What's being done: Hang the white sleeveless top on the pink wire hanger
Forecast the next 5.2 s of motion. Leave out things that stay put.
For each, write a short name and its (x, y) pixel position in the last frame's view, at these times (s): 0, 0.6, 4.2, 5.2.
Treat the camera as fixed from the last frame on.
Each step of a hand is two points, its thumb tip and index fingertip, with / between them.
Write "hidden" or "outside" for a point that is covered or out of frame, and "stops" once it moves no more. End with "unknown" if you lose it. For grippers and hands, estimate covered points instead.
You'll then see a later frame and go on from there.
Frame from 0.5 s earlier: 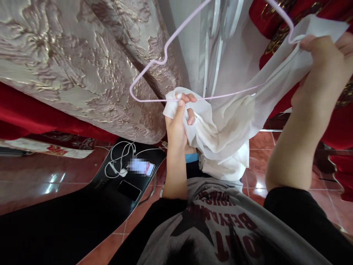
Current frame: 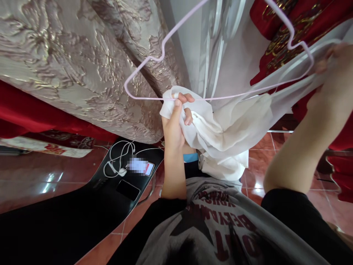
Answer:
pink wire hanger: (220, 52) (229, 53) (237, 45) (228, 43)
left hand: (181, 97)/(185, 103) (184, 96)/(188, 104) (168, 58)/(151, 81) (167, 56)/(154, 79)
right hand: (320, 24)/(297, 59) (282, 99)/(291, 97) (349, 8)/(326, 6) (247, 107)/(253, 84)

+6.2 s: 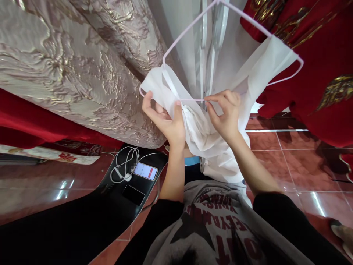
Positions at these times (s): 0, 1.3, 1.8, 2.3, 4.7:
white sleeveless top: (216, 132) (216, 137) (220, 134) (225, 134) (224, 128)
pink wire hanger: (220, 59) (206, 61) (204, 61) (206, 61) (218, 55)
left hand: (180, 100)/(152, 93) (174, 96)/(179, 105) (175, 98)/(180, 104) (173, 98)/(179, 105) (157, 67)/(170, 59)
right hand: (207, 103)/(204, 101) (225, 108)/(225, 96) (246, 90)/(253, 85) (305, 45)/(299, 55) (296, 63)/(294, 59)

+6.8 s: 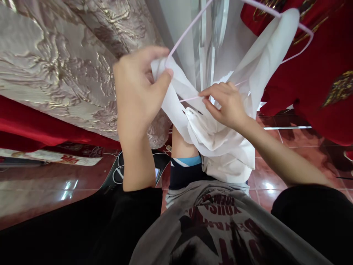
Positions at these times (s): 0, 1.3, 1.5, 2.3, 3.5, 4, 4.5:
pink wire hanger: (227, 52) (218, 59) (223, 58) (218, 60) (208, 59) (214, 59) (221, 59)
left hand: (170, 75)/(168, 50) (120, 85)/(122, 85) (122, 88)/(123, 76) (169, 104)/(168, 107) (159, 98)/(158, 102) (163, 99)/(162, 102) (170, 99)/(167, 104)
right hand: (204, 98)/(199, 98) (201, 106)/(194, 107) (205, 105)/(198, 107) (207, 113)/(198, 106) (316, 36)/(305, 42) (311, 60)/(290, 64) unknown

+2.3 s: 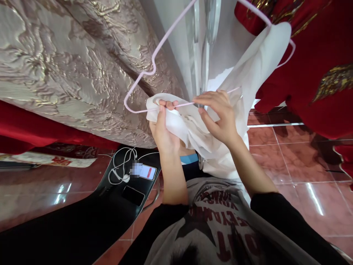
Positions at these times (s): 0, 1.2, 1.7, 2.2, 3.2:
white sleeveless top: (215, 134) (220, 131) (220, 134) (220, 135) (203, 134)
pink wire hanger: (212, 56) (202, 55) (208, 55) (215, 55) (226, 52)
left hand: (164, 101)/(163, 104) (153, 94)/(152, 99) (157, 95)/(156, 99) (164, 96)/(162, 101) (128, 75)/(142, 84)
right hand: (202, 110)/(193, 103) (306, 33)/(296, 39) (301, 56)/(281, 60) unknown

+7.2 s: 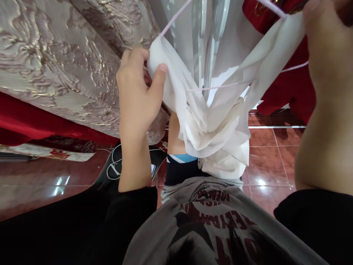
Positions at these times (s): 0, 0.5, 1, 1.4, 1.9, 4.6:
white sleeveless top: (214, 129) (216, 130) (214, 130) (209, 131) (214, 133) (204, 131)
pink wire hanger: (223, 46) (220, 43) (222, 51) (220, 54) (210, 56) (223, 50)
left hand: (160, 73)/(157, 72) (165, 86)/(159, 59) (195, 100)/(171, 74) (114, 84)/(86, 54) (142, 100)/(168, 108) (120, 70)/(103, 47)

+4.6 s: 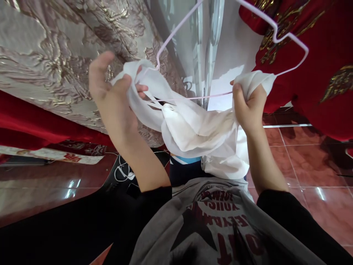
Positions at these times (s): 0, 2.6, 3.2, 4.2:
white sleeveless top: (205, 131) (219, 128) (217, 130) (222, 128)
pink wire hanger: (221, 53) (232, 46) (229, 51) (207, 54)
left hand: (126, 77)/(112, 58) (172, 75)/(172, 68) (153, 75)/(146, 54) (173, 94)/(183, 107)

